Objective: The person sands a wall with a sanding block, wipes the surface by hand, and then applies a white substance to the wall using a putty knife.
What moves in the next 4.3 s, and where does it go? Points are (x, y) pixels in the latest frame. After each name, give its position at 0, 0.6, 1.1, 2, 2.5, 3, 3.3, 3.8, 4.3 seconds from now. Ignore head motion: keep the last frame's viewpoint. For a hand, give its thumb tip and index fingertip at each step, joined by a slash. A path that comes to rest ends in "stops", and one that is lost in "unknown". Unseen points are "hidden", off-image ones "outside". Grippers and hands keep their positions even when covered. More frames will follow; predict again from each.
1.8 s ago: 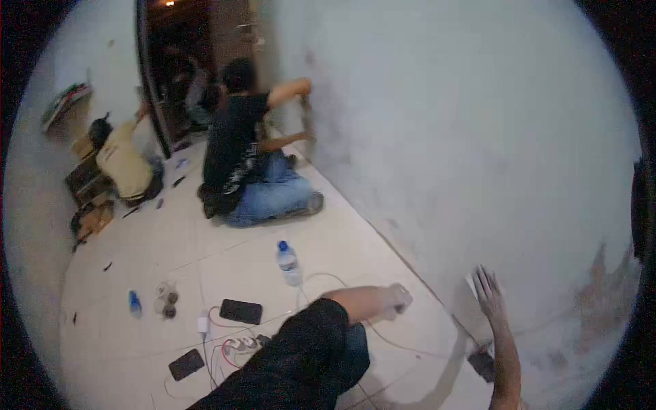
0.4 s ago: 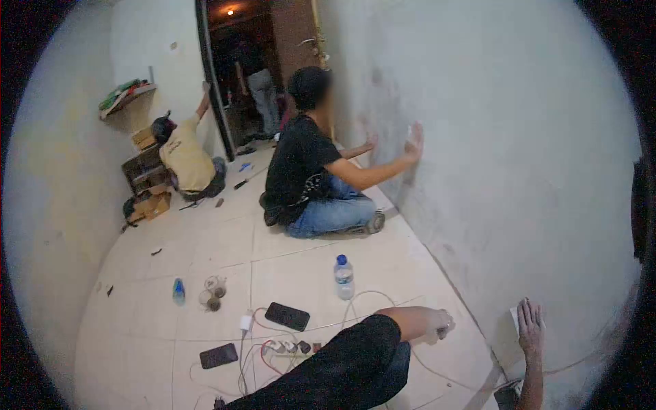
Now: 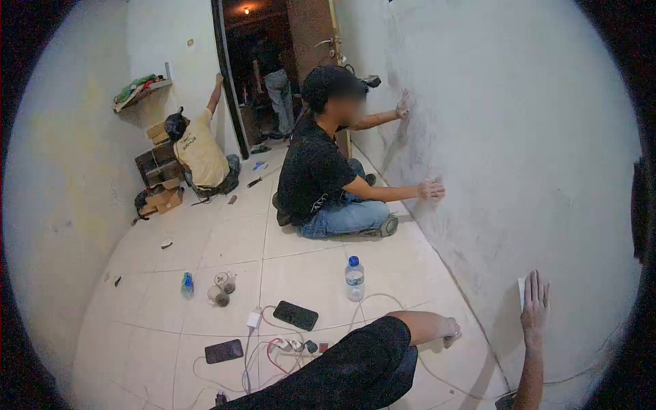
folded sheet of sandpaper: (529, 290) (538, 287) (533, 292) (535, 293) (530, 279) (534, 316) (529, 279) (530, 303) (536, 325)
right hand: (532, 300)/(532, 277) (541, 300)/(542, 276) (536, 304)/(537, 283) (534, 306)/(538, 286) (531, 291)/(535, 271) (534, 329)/(537, 308) (530, 291)/(532, 271) (529, 314)/(534, 295) (529, 339)/(532, 322)

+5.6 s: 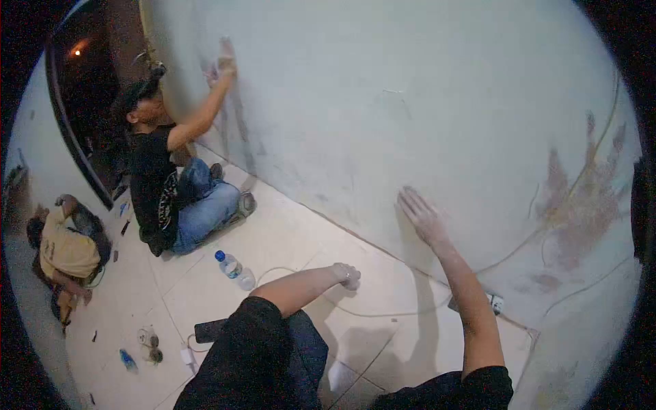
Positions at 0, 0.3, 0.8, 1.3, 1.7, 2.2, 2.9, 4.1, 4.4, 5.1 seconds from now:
folded sheet of sandpaper: (409, 199) (413, 213) (413, 210) (413, 193) (412, 223) (412, 223) (431, 173) (423, 187) (418, 191) (431, 157)
right hand: (414, 216)/(404, 197) (418, 228)/(407, 211) (421, 225)/(407, 209) (418, 209)/(405, 193) (416, 236)/(405, 224) (419, 231)/(404, 220) (439, 193)/(425, 172) (431, 207)/(414, 187) (429, 209)/(412, 192) (440, 182)/(423, 155)

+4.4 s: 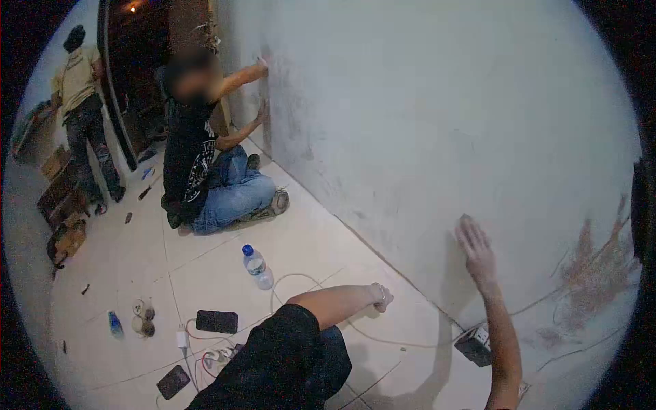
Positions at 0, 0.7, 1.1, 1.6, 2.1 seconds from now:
folded sheet of sandpaper: (467, 231) (489, 202) (494, 201) (498, 192) (501, 191)
left hand: (379, 309)/(381, 304) (386, 309)/(386, 306) (392, 310)/(390, 305) stops
right hand: (473, 250)/(462, 230) (492, 226)/(484, 198) (492, 226)/(486, 199) (499, 215)/(496, 188) (503, 216)/(501, 189)

